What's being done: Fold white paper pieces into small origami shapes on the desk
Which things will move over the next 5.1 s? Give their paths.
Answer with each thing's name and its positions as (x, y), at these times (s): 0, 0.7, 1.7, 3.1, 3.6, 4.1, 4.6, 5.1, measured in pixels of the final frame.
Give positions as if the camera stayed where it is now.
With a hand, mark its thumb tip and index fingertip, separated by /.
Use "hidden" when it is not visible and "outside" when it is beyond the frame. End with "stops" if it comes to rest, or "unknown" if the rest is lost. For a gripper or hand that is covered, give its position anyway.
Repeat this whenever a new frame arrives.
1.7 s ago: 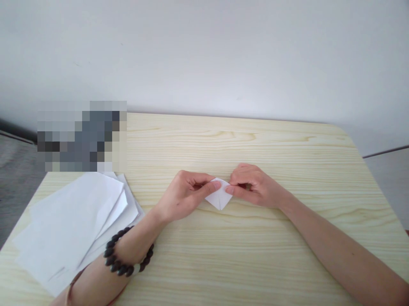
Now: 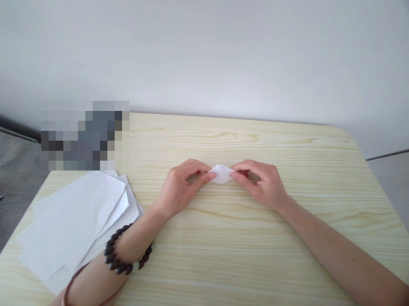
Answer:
small folded white origami paper: (221, 174) (220, 179) (219, 183) (218, 183) (219, 182) (217, 182) (219, 180) (223, 182)
left hand: (215, 176)/(215, 175) (214, 179)/(216, 174) (207, 183)/(212, 179) (207, 188)/(211, 182) (203, 197)/(217, 184) (205, 203)/(219, 188) (214, 186)/(213, 181) (217, 183)/(217, 181)
right hand: (233, 176)/(229, 175) (225, 179)/(227, 177) (232, 183)/(220, 178) (234, 186)/(224, 179) (238, 186)/(224, 178) (240, 184)/(223, 178) (225, 181)/(222, 172) (229, 185)/(228, 180)

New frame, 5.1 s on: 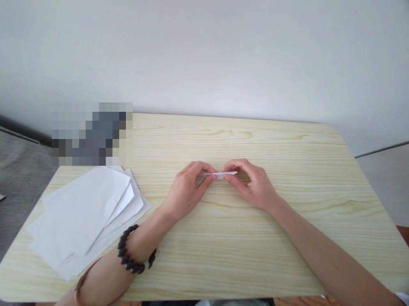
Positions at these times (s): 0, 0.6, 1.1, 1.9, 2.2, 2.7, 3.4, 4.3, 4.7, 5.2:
small folded white origami paper: (220, 174) (222, 180) (219, 160) (218, 162) (217, 161) (216, 161) (221, 158) (217, 161) (216, 154) (213, 147)
left hand: (214, 175)/(214, 174) (220, 177)/(220, 175) (221, 158)/(218, 156) (218, 160)/(214, 162) (219, 159)/(214, 162) (217, 159)/(214, 162) (217, 158)/(214, 156) (214, 159)/(215, 160) (213, 150)/(210, 150) (214, 148)/(209, 144)
right hand: (226, 176)/(224, 172) (228, 178)/(226, 181) (220, 159)/(220, 162) (221, 165)/(224, 169) (219, 165)/(223, 169) (217, 164)/(222, 169) (223, 164)/(232, 173) (222, 159)/(224, 170) (222, 153)/(222, 165) (218, 145)/(218, 155)

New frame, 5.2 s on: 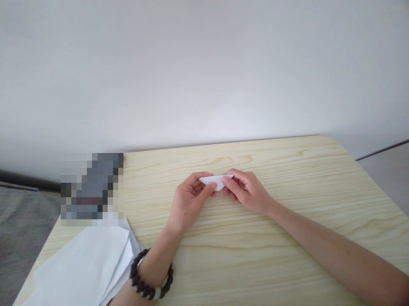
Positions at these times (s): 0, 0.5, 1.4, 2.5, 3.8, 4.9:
small folded white origami paper: (217, 181) (222, 185) (218, 187) (219, 186) (219, 185) (219, 192)
left hand: (219, 184)/(213, 178) (220, 186)/(217, 184) (220, 187)/(221, 173) (214, 191)/(210, 203) (216, 188)/(220, 180) (217, 187)/(217, 188)
right hand: (222, 179)/(223, 188) (228, 179)/(229, 190) (222, 196)/(219, 184) (224, 190)/(231, 197) (230, 188)/(221, 190) (219, 198)/(228, 200)

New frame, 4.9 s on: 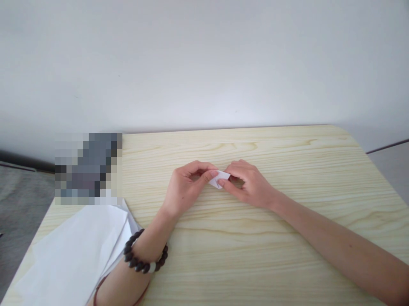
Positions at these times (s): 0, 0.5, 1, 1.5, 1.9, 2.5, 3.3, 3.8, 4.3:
small folded white origami paper: (219, 178) (217, 175) (222, 167) (223, 170) (219, 175) (221, 181) (219, 184) (220, 180) (222, 187)
left hand: (217, 173)/(217, 173) (215, 168)/(213, 170) (216, 170)/(215, 169) (220, 176)/(222, 173) (225, 184)/(217, 193) (229, 194)/(224, 199) (226, 191)/(223, 202) (225, 185)/(221, 193) (223, 185)/(220, 182)
right hand: (218, 184)/(227, 187) (217, 189)/(228, 191) (221, 179)/(228, 187) (224, 179)/(235, 189) (227, 175)/(233, 185) (228, 175)/(227, 182) (225, 181)/(226, 185) (224, 176)/(226, 180) (223, 181)/(224, 185)

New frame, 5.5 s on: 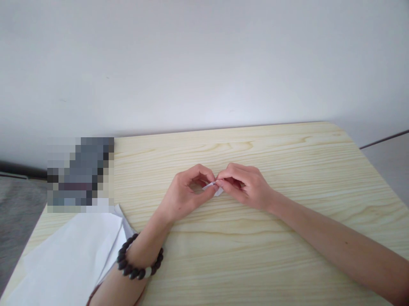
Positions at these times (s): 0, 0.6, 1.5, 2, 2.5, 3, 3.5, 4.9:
small folded white origami paper: (217, 188) (218, 182) (218, 165) (215, 172) (213, 167) (211, 172) (216, 169) (211, 175)
left hand: (221, 187)/(214, 184) (215, 180)/(208, 178) (208, 170)/(195, 164) (215, 183)/(211, 164) (212, 176)/(201, 179) (212, 178)/(203, 180) (213, 171)/(205, 172) (203, 172)/(204, 172)
right hand: (219, 184)/(218, 185) (226, 175)/(224, 177) (238, 157)/(235, 158) (230, 166)/(226, 166) (235, 162)/(232, 163) (222, 176)/(220, 175) (222, 169)/(229, 168) (233, 182)/(214, 179)

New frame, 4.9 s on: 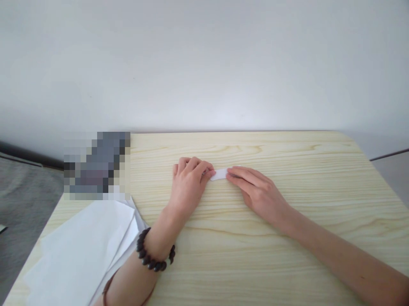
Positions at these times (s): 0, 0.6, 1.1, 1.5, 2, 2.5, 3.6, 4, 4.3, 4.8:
small folded white origami paper: (220, 174) (226, 173) (227, 178) (228, 182) (228, 178) (231, 184) (232, 178) (229, 172) (228, 171) (224, 174)
left hand: (212, 172)/(212, 171) (219, 177)/(222, 172) (223, 178)/(224, 178) (226, 182)/(228, 184) (225, 179)/(208, 187) (226, 186)/(212, 199) (226, 179)/(208, 200) (226, 187)/(222, 169) (221, 175)/(218, 169) (222, 181)/(220, 176)
right hand: (241, 183)/(223, 179) (234, 177)/(229, 175) (234, 180)/(231, 181) (233, 183)/(229, 184) (234, 174)/(233, 178) (235, 176)/(235, 182) (242, 173)/(229, 171) (244, 167)/(236, 169) (241, 172)/(237, 162) (242, 176)/(239, 171)

